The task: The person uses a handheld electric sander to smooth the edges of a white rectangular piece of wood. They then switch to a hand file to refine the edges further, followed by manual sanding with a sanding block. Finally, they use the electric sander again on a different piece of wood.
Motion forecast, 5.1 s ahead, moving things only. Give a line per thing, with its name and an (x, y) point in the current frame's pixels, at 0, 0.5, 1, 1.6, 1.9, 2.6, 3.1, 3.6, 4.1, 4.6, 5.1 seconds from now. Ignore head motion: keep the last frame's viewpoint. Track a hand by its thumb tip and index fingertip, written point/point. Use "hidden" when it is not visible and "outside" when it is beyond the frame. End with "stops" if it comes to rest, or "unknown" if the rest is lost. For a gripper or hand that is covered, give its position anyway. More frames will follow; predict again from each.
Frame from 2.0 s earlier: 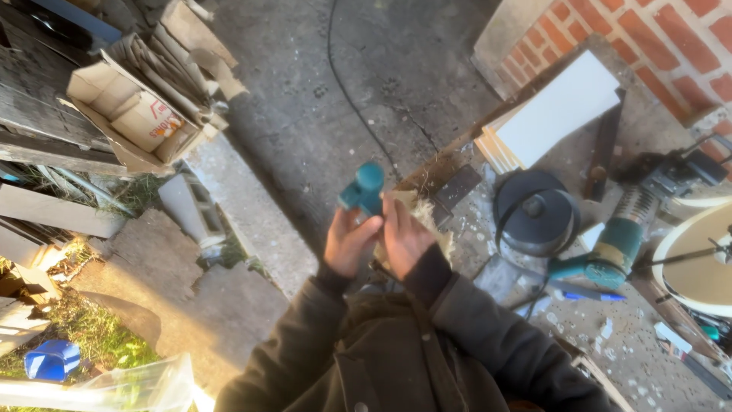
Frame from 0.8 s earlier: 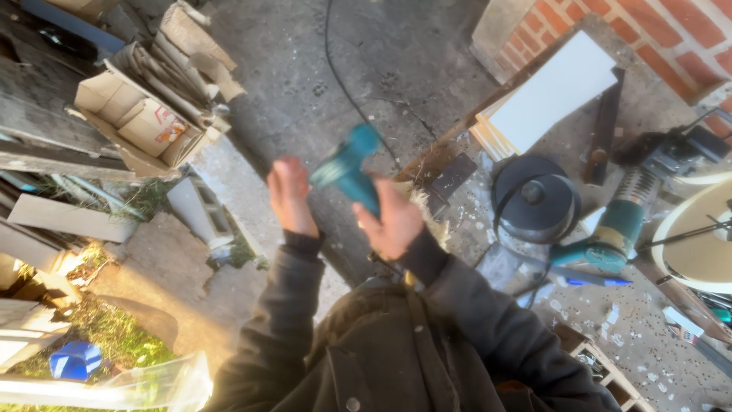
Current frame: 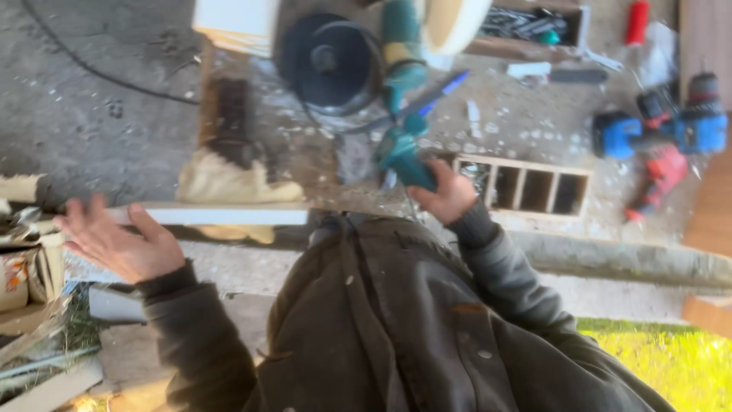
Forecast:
teal plastic edge-banding hand tool: (404, 158) (504, 92) (497, 123) stops
silver utility knife: (394, 167) (394, 167) (392, 143) (375, 144) (362, 145) (310, 230) (350, 189) (343, 201) (343, 203) (341, 204) (331, 199)
left hand: (129, 212)/(115, 203) (335, 187)/(306, 172) (333, 193)/(298, 176) (336, 204)/(306, 182) (347, 219)/(323, 195) (316, 268)/(307, 245) (291, 227)/(275, 206) (299, 218)/(293, 206) (302, 219)/(297, 205) stops
right hand: (409, 191)/(419, 169) (492, 118)/(517, 106) (378, 178)/(377, 176) (374, 167)/(374, 164) (363, 147)/(363, 130) (337, 233)/(313, 217) (329, 209)/(315, 194) (318, 220)/(306, 202) stops

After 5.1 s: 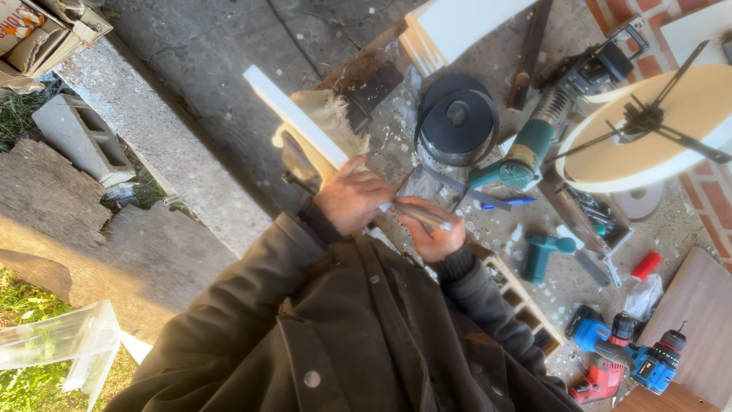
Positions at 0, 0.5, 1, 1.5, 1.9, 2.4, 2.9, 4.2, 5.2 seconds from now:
silver utility knife: (420, 214) (414, 208) (409, 204) (395, 187) (372, 160) (316, 101) (305, 7) (294, 84) (488, 139)
left hand: (381, 207)/(388, 202) (379, 211)/(390, 203) (379, 210)/(394, 204) (371, 202)/(381, 192) (354, 186)/(363, 177) (311, 146)/(319, 117) (268, 127)/(217, 39) (315, 147)/(254, 70) (302, 143)/(303, 129)
right hand: (402, 217)/(401, 201) (400, 214)/(399, 205) (398, 212)/(400, 200) (388, 200)/(390, 192) (367, 176)/(370, 164) (315, 124)/(319, 110) (305, 59)/(312, 45) (287, 107)/(296, 96) (448, 144)/(454, 125)

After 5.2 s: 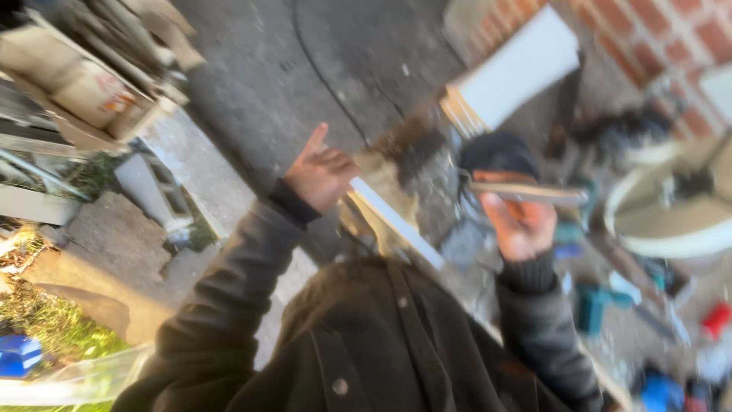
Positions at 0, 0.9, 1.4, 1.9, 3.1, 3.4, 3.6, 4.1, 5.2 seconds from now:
silver utility knife: (526, 192) (540, 259) (630, 315) (491, 281) (464, 269) (456, 265) (447, 258) (432, 249) (451, 170)
left hand: (350, 188)/(352, 176) (471, 295)/(478, 283) (454, 270)/(469, 271) (275, 267)/(276, 248) (427, 254)/(438, 240) (431, 256)/(439, 240) (430, 257)/(437, 244) (420, 245)/(427, 238) (304, 167)/(301, 151)
right hand: (487, 195)/(492, 179) (504, 265)/(504, 248) (576, 317)/(580, 300) (463, 283)/(463, 268) (441, 267)/(446, 256) (438, 266)/(445, 257) (433, 263)/(442, 253) (420, 253)/(435, 249) (417, 186)/(425, 169)

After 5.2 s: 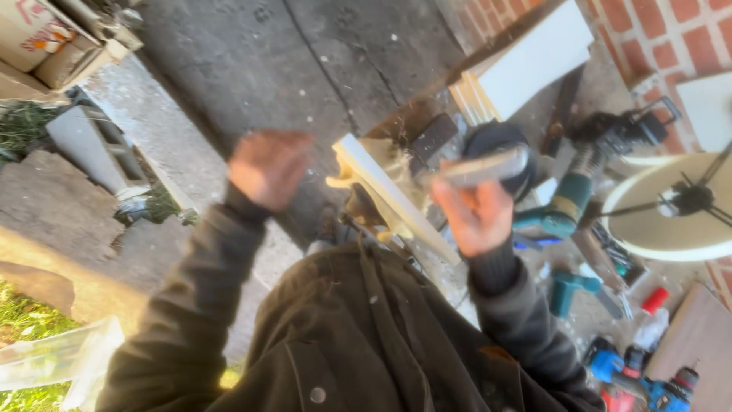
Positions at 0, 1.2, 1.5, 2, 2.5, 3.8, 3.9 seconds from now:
silver utility knife: (478, 171) (448, 253) (435, 249) (393, 210) (344, 166) (398, 283) (429, 309)
left hand: (308, 157)/(306, 139) (429, 248)/(431, 241) (416, 242)/(423, 232) (386, 216)/(396, 202) (351, 171)/(360, 158) (396, 214)/(400, 204) (423, 236)/(427, 226)
right hand: (439, 186)/(448, 167) (438, 260)/(455, 251) (427, 253)/(440, 239) (392, 213)/(405, 200) (353, 177)/(362, 154) (407, 278)/(413, 256) (432, 298)/(441, 284)

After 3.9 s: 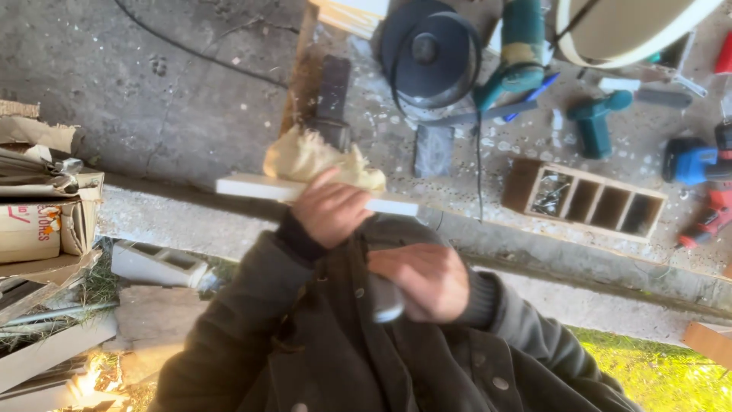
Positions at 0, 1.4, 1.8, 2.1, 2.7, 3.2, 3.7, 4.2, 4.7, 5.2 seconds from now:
silver utility knife: (384, 292) (456, 223) (450, 230) (441, 230) (386, 238) (485, 265) (518, 227) (520, 219) (523, 195) (492, 167)
left hand: (368, 207)/(365, 195) (417, 213)/(409, 194) (423, 206)/(413, 198) (423, 210)/(416, 199) (398, 218)/(391, 201) (371, 210)/(364, 200) (428, 217)/(421, 197) (307, 204)/(294, 185) (237, 201)/(239, 183) (276, 203)/(256, 174)
right hand: (387, 275)/(379, 263) (437, 227)/(445, 212) (432, 230)/(442, 213) (427, 228)/(437, 210) (411, 223)/(401, 210) (474, 266)/(480, 256) (531, 254)/(507, 212) (505, 221)/(507, 216) (549, 195)/(515, 202) (473, 186)/(471, 162)

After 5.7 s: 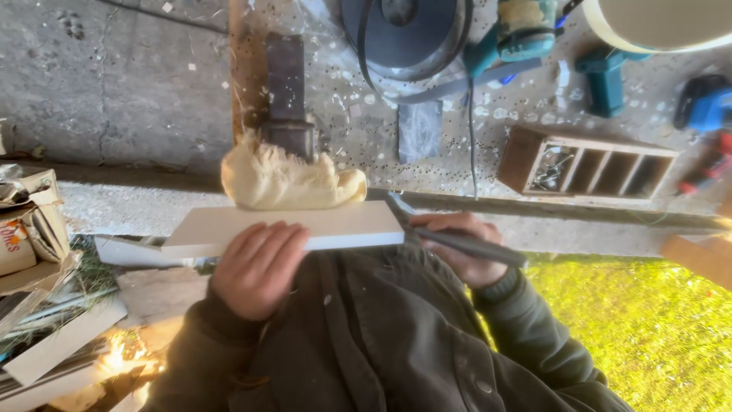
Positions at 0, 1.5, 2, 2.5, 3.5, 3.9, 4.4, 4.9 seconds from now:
silver utility knife: (469, 245) (276, 286) (468, 166) (419, 133) (439, 151) stops
dark gray sandpaper block: (419, 130) (419, 130) (419, 130) (419, 130) (380, 204) (382, 222) (368, 264) (249, 261)
left hand: (301, 244)/(300, 228) (206, 250)/(193, 237) (227, 267)/(195, 238) (328, 270)/(317, 250) (336, 234)/(334, 200) (333, 251)/(332, 222) (196, 263)/(134, 242) (201, 249)/(163, 223)
right hand: (433, 243)/(437, 228) (284, 253)/(263, 236) (458, 179)/(469, 174) (402, 153)/(420, 132) (415, 230)/(439, 218) (397, 241)/(352, 200) (374, 276)/(349, 240) (286, 260)/(230, 235)

